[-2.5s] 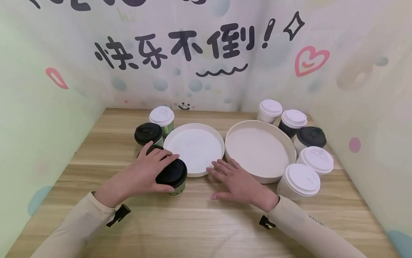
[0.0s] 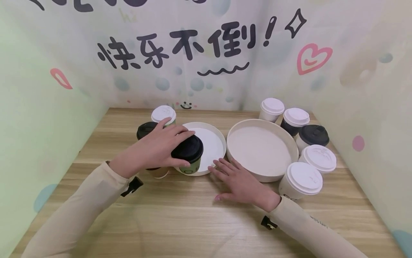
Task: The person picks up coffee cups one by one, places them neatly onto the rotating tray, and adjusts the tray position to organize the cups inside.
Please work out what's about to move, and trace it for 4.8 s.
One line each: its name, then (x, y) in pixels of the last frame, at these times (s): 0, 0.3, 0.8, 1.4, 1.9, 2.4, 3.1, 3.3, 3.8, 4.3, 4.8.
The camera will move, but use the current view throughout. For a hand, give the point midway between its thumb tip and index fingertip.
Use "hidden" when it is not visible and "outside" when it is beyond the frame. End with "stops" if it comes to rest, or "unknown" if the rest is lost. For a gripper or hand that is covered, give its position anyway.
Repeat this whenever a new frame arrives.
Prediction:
left hand: (191, 149) (193, 147) (195, 146) (196, 148) (196, 149) (196, 150) (196, 146) (193, 144) (180, 161) (182, 184) (183, 182)

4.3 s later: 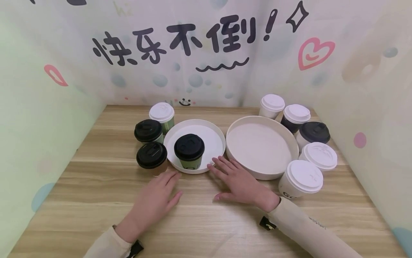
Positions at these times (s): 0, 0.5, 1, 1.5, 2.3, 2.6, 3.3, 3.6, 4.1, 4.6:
green coffee cup with black lid: (190, 151) (189, 151) (184, 150) (184, 151) (178, 146) (176, 145) (173, 140) (173, 136) (173, 134) (173, 131)
left hand: (180, 183) (181, 181) (178, 179) (192, 190) (194, 187) (191, 186) (191, 185) (186, 183) (191, 185) (186, 184)

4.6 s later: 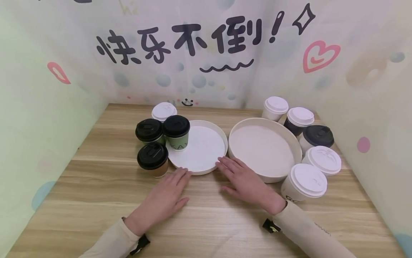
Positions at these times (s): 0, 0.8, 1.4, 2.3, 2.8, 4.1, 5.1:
brown coffee cup with black lid: (154, 159) (154, 159) (154, 159) (155, 159) (155, 159) (158, 158) (161, 150)
left hand: (189, 185) (187, 179) (163, 152) (159, 154) (160, 154) (161, 153) (163, 143)

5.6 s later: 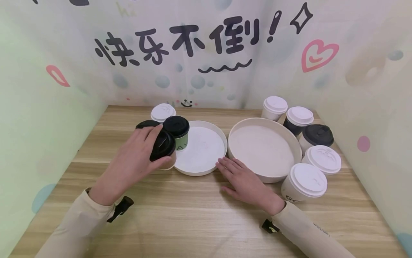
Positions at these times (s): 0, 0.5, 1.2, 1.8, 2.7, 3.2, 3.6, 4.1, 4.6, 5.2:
brown coffee cup with black lid: (163, 148) (165, 147) (170, 146) (177, 149) (183, 150) (184, 150) (185, 150) (185, 151) stops
left hand: (166, 142) (168, 140) (173, 140) (180, 143) (187, 145) (188, 146) (189, 146) stops

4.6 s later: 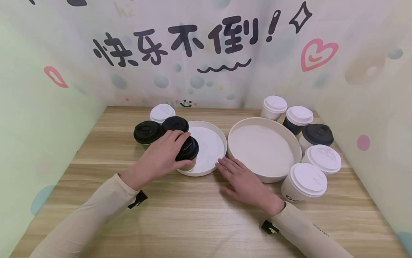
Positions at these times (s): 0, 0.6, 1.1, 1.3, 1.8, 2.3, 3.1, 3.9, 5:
green coffee cup with black lid: (176, 128) (176, 128) (176, 128) (176, 128) (176, 128) (176, 128) (176, 128) (176, 128) (186, 122)
brown coffee cup with black lid: (186, 153) (187, 153) (187, 154) (187, 154) (187, 154) (188, 154) (186, 155) (180, 154) (173, 143)
left hand: (189, 148) (190, 148) (191, 149) (191, 149) (191, 150) (191, 151) (201, 165) (200, 192) (194, 189)

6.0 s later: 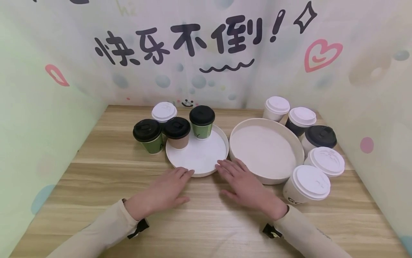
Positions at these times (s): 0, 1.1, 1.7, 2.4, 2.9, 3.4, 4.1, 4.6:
green coffee cup with black lid: (149, 136) (149, 136) (152, 136) (152, 136) (151, 136) (151, 136) (155, 139) (160, 140)
left hand: (191, 185) (157, 138) (153, 130) (152, 130) (151, 128) (151, 129) (156, 132) (161, 133)

